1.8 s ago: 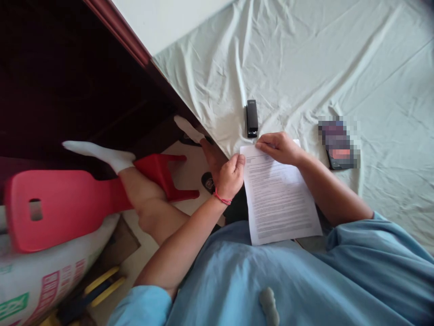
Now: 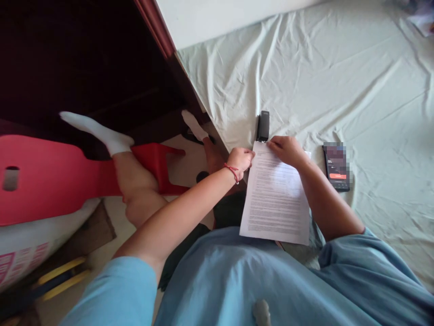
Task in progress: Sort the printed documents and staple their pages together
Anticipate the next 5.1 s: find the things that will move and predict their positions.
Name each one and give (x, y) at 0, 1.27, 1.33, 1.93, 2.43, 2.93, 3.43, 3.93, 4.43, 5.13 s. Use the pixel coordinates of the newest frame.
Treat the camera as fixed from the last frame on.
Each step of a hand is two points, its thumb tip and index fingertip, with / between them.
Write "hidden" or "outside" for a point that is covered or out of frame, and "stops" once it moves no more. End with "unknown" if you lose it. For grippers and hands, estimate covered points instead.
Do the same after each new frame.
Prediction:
stack of printed white pages: (277, 193) (277, 190) (277, 191) (279, 191) (276, 192) (278, 190) (261, 193) (256, 191) (255, 183) (266, 189)
left hand: (256, 154)/(257, 156) (254, 152)/(259, 154) (254, 152)/(259, 154) (257, 153)/(257, 157) (256, 154)/(257, 159) (254, 155)/(253, 162) (231, 168)/(228, 175) (232, 170)/(229, 173) (243, 204)/(246, 202) (249, 205)/(253, 204)
right hand: (268, 143)/(270, 151) (256, 118)/(256, 110) (257, 119)/(256, 110) (257, 119)/(255, 109) (269, 114)/(269, 102) (293, 176)/(286, 176) (292, 166)/(295, 157) (276, 177)/(276, 182) (278, 167)/(280, 176) (286, 162)/(290, 173)

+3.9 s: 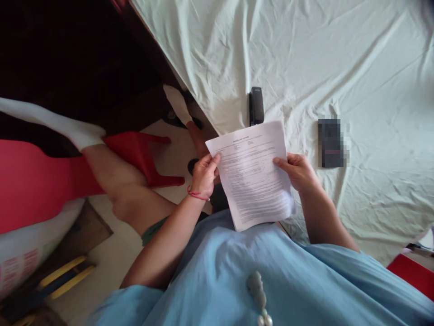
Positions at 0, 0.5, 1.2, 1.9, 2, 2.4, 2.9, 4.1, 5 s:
stack of printed white pages: (252, 176) (250, 167) (262, 172) (261, 174) (262, 175) (261, 174) (262, 174) (261, 174) (267, 171)
left hand: (224, 156)/(222, 160) (239, 190)/(243, 187) (246, 191)/(249, 188) (242, 189)/(248, 188) (242, 188)/(248, 188) (237, 186)/(245, 187) (238, 186)/(247, 189) (239, 184)/(231, 190) (241, 183)/(238, 192)
right hand: (272, 159)/(272, 164) (274, 149)/(276, 157) (282, 142)/(286, 154) (285, 139)/(287, 152) (284, 139)/(289, 153) (284, 140)/(289, 154) (283, 139)/(291, 153) (287, 151)/(288, 152) (290, 156)/(291, 160)

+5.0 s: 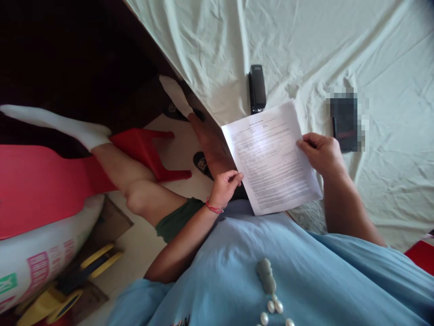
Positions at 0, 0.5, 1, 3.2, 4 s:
stack of printed white pages: (272, 159) (273, 161) (273, 163) (273, 171) (274, 162)
right hand: (297, 142)/(298, 146) (299, 144)/(299, 146) (302, 152)/(306, 154) (270, 195)/(268, 163) (307, 150)/(310, 157)

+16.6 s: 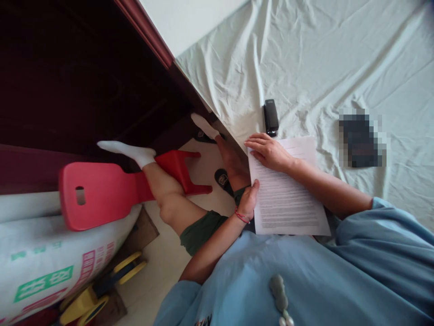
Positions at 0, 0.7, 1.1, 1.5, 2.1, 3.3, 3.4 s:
stack of printed white pages: (287, 187) (286, 187) (286, 188) (290, 191) (297, 190) (305, 184) (306, 182)
left hand: (259, 179)/(269, 186) (254, 178)/(256, 183) (256, 179)/(259, 186) (257, 180)/(261, 185) (261, 157)/(264, 167) (271, 150)/(274, 155) (272, 149)/(274, 153)
right hand: (252, 150)/(241, 145) (252, 148)/(245, 143) (253, 146)/(246, 137) (260, 140)/(261, 146) (272, 138)/(275, 147) (285, 134)/(288, 142) (285, 132)/(287, 139)

